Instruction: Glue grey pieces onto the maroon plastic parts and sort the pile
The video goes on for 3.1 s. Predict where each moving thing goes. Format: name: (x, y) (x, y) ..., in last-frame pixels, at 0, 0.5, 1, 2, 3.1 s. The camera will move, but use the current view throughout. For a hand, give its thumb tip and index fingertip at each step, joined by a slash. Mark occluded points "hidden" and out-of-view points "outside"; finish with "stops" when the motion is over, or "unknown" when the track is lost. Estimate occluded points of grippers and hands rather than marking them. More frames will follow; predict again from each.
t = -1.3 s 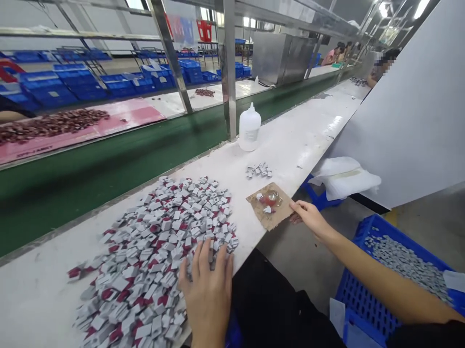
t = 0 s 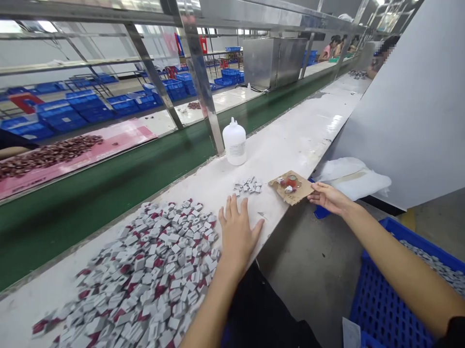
brown cardboard square with glue and parts: (292, 187) (285, 166) stops
handful of small grey plastic pieces: (248, 187) (249, 183) (246, 197) (233, 247) (289, 287)
left hand: (257, 216)/(244, 199) (265, 183)/(254, 175) (255, 196)/(254, 193) (231, 230)/(229, 228) (279, 255)/(286, 257)
right hand: (302, 182)/(312, 186) (298, 171)/(305, 174) (285, 196)/(287, 196) (242, 208)/(246, 205) (235, 192)/(235, 189)

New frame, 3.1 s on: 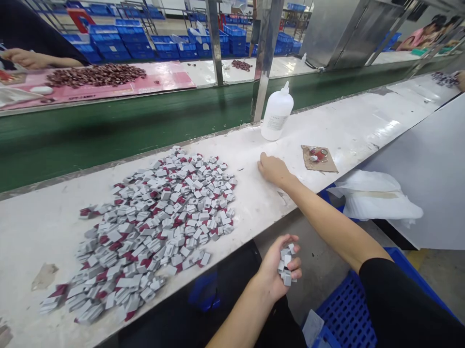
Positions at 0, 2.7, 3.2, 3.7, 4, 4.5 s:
pile of grey and maroon plastic parts: (156, 229) (156, 229) (156, 229) (156, 229) (159, 224) (163, 210)

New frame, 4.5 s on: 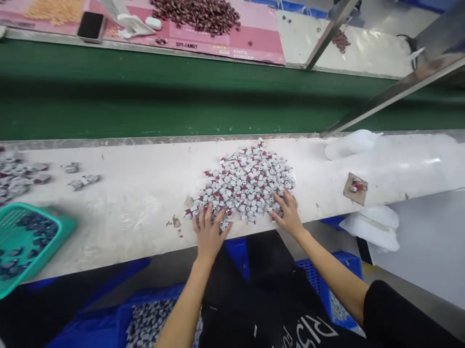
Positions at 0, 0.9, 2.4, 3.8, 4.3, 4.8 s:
pile of grey and maroon plastic parts: (246, 184) (249, 181) (242, 184) (253, 187) (259, 183) (252, 189)
left hand: (229, 221)/(224, 210) (226, 288)/(198, 294) (292, 207)/(298, 199) (219, 217)/(206, 220) (223, 207)/(203, 209) (238, 202)/(214, 209)
right hand: (272, 210)/(274, 194) (291, 211)/(281, 201) (308, 167)/(304, 161) (311, 149)/(304, 144) (301, 152)/(298, 145) (257, 162)/(254, 151)

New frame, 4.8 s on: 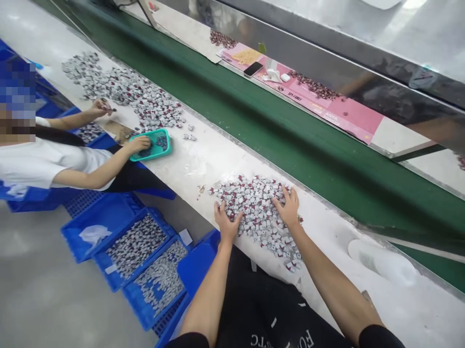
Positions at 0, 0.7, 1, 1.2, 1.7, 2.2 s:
pile of grey and maroon plastic parts: (258, 211) (240, 201) (230, 196) (221, 190) (204, 174) (221, 187)
left hand: (241, 210)/(224, 201) (224, 197)/(216, 189) (220, 194)/(210, 183) (213, 187)/(203, 176) (191, 172)/(184, 165) (209, 196)/(197, 187)
right hand: (276, 196)/(283, 187) (236, 185)/(243, 175) (223, 178)/(231, 169) (212, 173)/(219, 164) (198, 156)/(203, 147) (211, 167)/(221, 161)

